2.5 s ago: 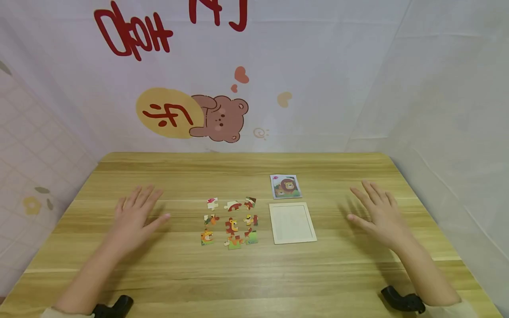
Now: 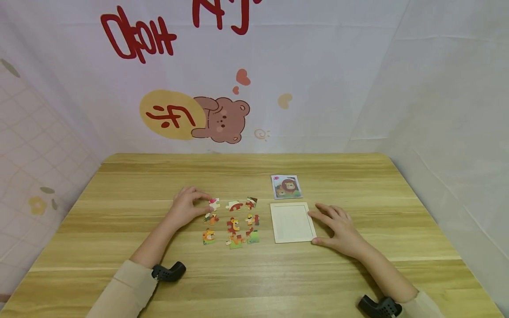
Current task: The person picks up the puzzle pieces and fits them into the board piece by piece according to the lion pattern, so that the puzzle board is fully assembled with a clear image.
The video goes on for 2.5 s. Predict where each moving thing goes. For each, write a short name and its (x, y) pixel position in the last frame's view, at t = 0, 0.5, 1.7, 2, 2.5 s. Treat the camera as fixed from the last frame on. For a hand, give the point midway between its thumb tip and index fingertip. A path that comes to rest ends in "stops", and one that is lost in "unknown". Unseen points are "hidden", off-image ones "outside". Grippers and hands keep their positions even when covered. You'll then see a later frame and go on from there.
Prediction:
white puzzle piece with pink mark: (214, 204) (214, 203) (246, 210) (256, 211) (271, 214)
left hand: (211, 206) (210, 205) (243, 213) (255, 214) (270, 216)

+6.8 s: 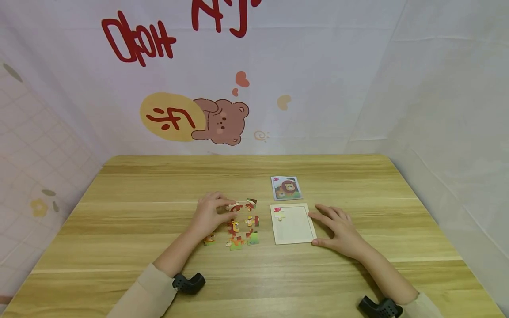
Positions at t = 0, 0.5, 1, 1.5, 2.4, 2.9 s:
white puzzle piece with red-brown mane arc: (235, 208) (235, 208) (236, 207) (236, 208) (254, 210) (271, 211)
left hand: (236, 210) (231, 209) (232, 211) (232, 211) (252, 214) (268, 214)

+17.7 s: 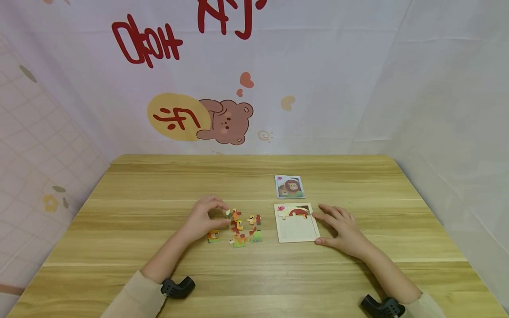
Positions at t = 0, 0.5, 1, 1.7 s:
green, white and orange puzzle piece: (234, 214) (257, 217) (275, 219) hidden
left hand: (229, 219) (252, 221) (272, 223) unknown

